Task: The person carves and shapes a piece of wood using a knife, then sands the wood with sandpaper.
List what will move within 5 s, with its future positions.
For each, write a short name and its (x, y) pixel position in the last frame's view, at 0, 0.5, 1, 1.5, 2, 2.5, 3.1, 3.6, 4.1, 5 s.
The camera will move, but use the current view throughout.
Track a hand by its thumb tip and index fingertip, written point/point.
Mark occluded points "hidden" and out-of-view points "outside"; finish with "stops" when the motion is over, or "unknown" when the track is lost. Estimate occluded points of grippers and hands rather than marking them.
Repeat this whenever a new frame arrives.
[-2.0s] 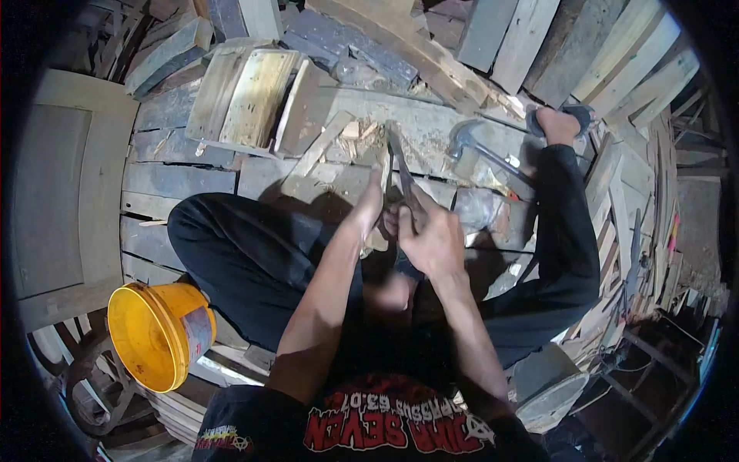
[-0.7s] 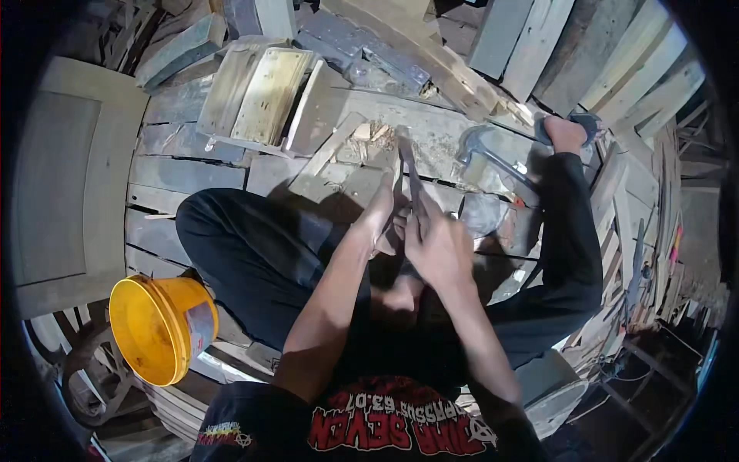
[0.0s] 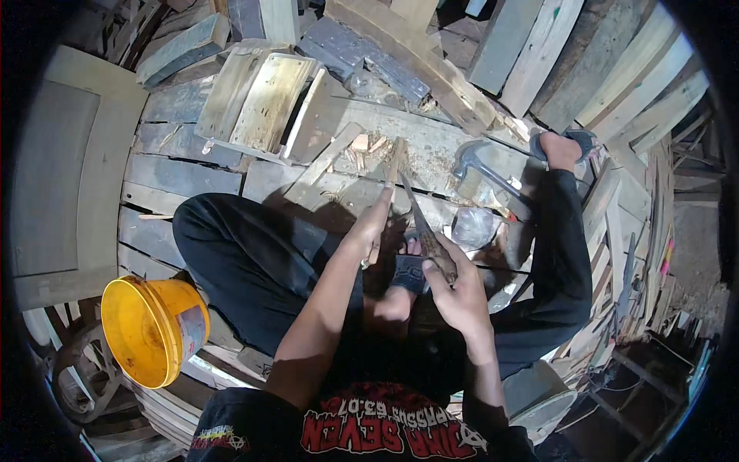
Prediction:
chisel with wooden handle: (423, 226) (426, 225) (420, 218) (421, 220) (417, 226) (416, 231) (419, 225) (419, 216) (421, 218) (431, 206)
thin carved wood piece: (386, 199) (390, 205) (391, 208) (383, 208) (375, 213) (378, 212) (378, 212) (380, 208) (379, 211) (373, 196)
left hand: (389, 184)/(402, 212) (394, 187)/(390, 217) (386, 190)/(399, 220) (377, 192)/(389, 219) (375, 187)/(393, 210) (390, 193)/(407, 206) (384, 189)/(401, 206) (379, 191)/(396, 207) (383, 194)/(402, 207) (367, 176)/(384, 190)
right hand: (427, 264)/(437, 238) (437, 259)/(444, 232) (419, 251)/(429, 224) (429, 247)/(434, 221) (421, 261)/(429, 228) (420, 263)/(424, 233) (427, 253)/(433, 222) (426, 249)/(432, 218) (426, 248)/(430, 218) (442, 252)/(447, 224)

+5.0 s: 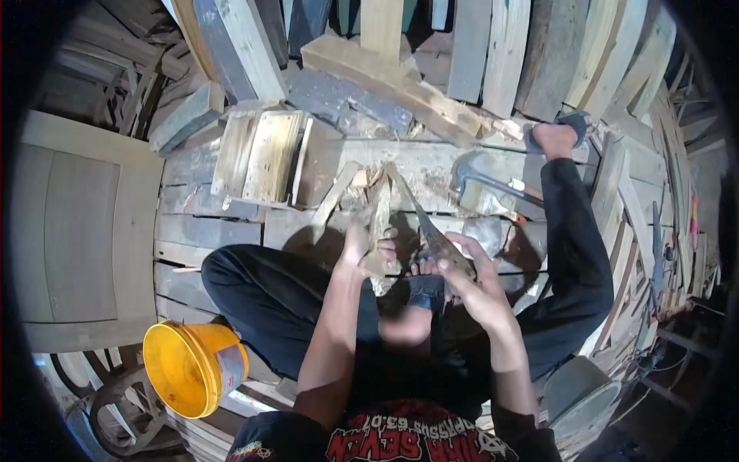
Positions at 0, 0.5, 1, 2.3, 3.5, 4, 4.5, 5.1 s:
chisel with wooden handle: (426, 225) (463, 247) (443, 207) (418, 214) (433, 210) (431, 211) (409, 233) (397, 245)
thin carved wood piece: (380, 225) (390, 213) (389, 193) (373, 207) (374, 205) (372, 207) (372, 211) (370, 217)
left hand: (371, 208)/(388, 218) (377, 202)/(403, 205) (381, 201)/(390, 195) (360, 205)/(379, 208) (363, 197)/(376, 197) (369, 211)/(369, 224) (368, 212)/(363, 229) (367, 216)/(366, 231)
right hand: (441, 266)/(446, 239) (438, 303)/(439, 268) (422, 247)/(427, 228) (396, 271)/(399, 224) (411, 249)/(419, 220) (414, 251)/(424, 217) (420, 261)/(421, 239) (405, 274)/(407, 254)

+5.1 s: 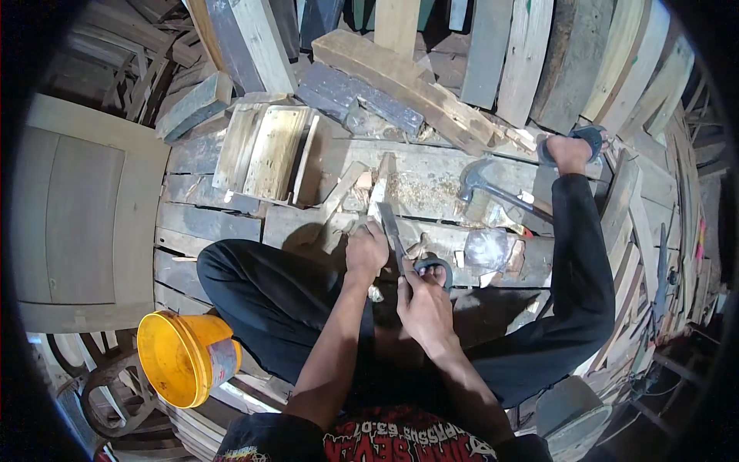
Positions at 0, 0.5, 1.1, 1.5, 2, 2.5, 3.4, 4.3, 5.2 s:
chisel with wooden handle: (400, 252) (406, 243) (403, 252) (403, 247) (407, 244) (400, 222) (401, 225) (392, 231) (409, 214)
thin carved wood piece: (375, 219) (386, 212) (380, 230) (387, 225) (385, 232) (384, 226) (383, 224) (372, 227) (389, 220)
left hand: (372, 219)/(370, 233) (384, 220)/(382, 228) (372, 231)/(370, 243) (383, 227)/(381, 242) (377, 229)/(378, 246) (379, 229)/(378, 250) (380, 229)/(375, 250) (375, 238)/(363, 245) (385, 231)/(380, 246)
right hand: (405, 283)/(409, 262) (410, 275)/(416, 252) (412, 274)/(416, 253) (406, 280)/(412, 258) (413, 271)/(417, 253) (404, 249)/(411, 231) (403, 255)/(410, 238) (394, 249)/(400, 232) (413, 232)/(420, 217)

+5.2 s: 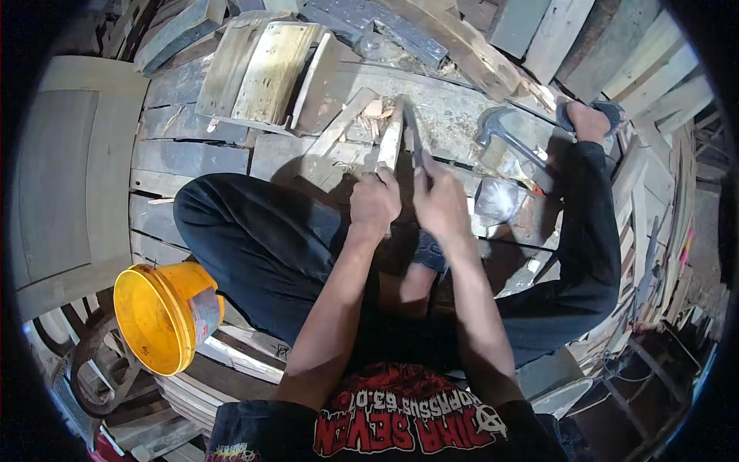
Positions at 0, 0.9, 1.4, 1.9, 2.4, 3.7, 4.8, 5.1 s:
chisel with wooden handle: (418, 150) (417, 145) (410, 186) (413, 159) (403, 134) (407, 157) (447, 170) (426, 172)
left hand: (385, 168)/(377, 184) (381, 163)/(373, 173) (371, 168)/(361, 186) (377, 164)/(371, 187) (385, 166)/(375, 186) (391, 168)/(374, 184) (400, 152)/(413, 167) (398, 161)/(409, 173)
right hand: (422, 170)/(429, 155) (415, 170)/(422, 157) (416, 214)/(420, 193) (418, 185)/(426, 165) (406, 154)/(410, 144) (413, 177)/(421, 164) (434, 223)/(451, 182) (425, 211)/(435, 180)

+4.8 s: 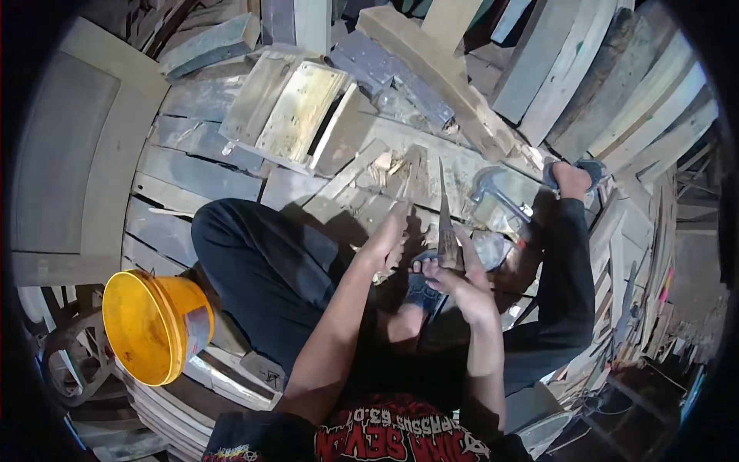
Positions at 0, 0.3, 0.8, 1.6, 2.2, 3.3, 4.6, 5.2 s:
chisel with wooden handle: (446, 222) (427, 222) (421, 228) (423, 216) (424, 201) stops
left hand: (404, 202)/(411, 216) (400, 210)/(408, 222) (397, 200)/(399, 221) (395, 204)/(406, 220) (392, 207)/(401, 229) (404, 210)/(408, 227) (393, 204)/(406, 224) (393, 209)/(404, 232)
right hand: (432, 268)/(447, 232) (424, 257)/(433, 229) (420, 261)/(431, 237) (422, 243)/(434, 222) (422, 227)/(428, 212) (424, 232)/(431, 213) (417, 208)/(424, 197) (412, 223)/(425, 207)

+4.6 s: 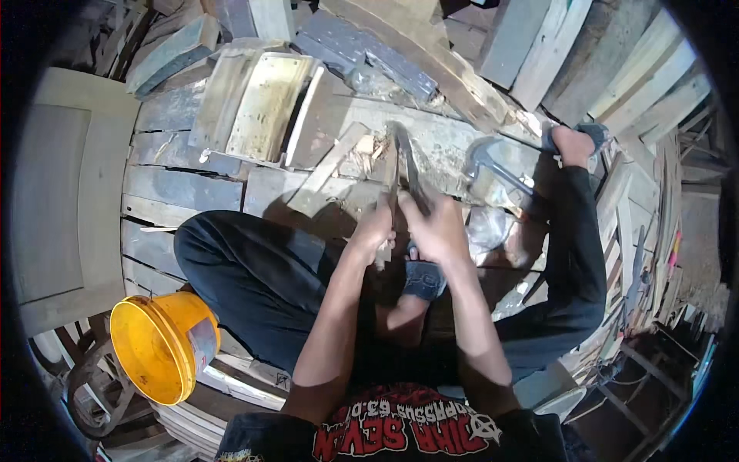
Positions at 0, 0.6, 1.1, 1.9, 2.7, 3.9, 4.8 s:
chisel with wooden handle: (412, 173) (414, 178) (410, 176) (412, 194) (407, 193) (414, 178) (411, 195)
left hand: (385, 188)/(402, 206) (386, 193)/(401, 215) (386, 193)/(394, 213) (390, 193)/(385, 208) (391, 191)/(385, 205) (388, 181)/(386, 207) (387, 184)/(374, 206)
right hand: (408, 194)/(416, 180) (405, 210)/(418, 190) (401, 208)/(415, 183) (401, 233)/(414, 201) (415, 232)/(420, 203) (415, 214)/(420, 194) (417, 228)/(425, 202)

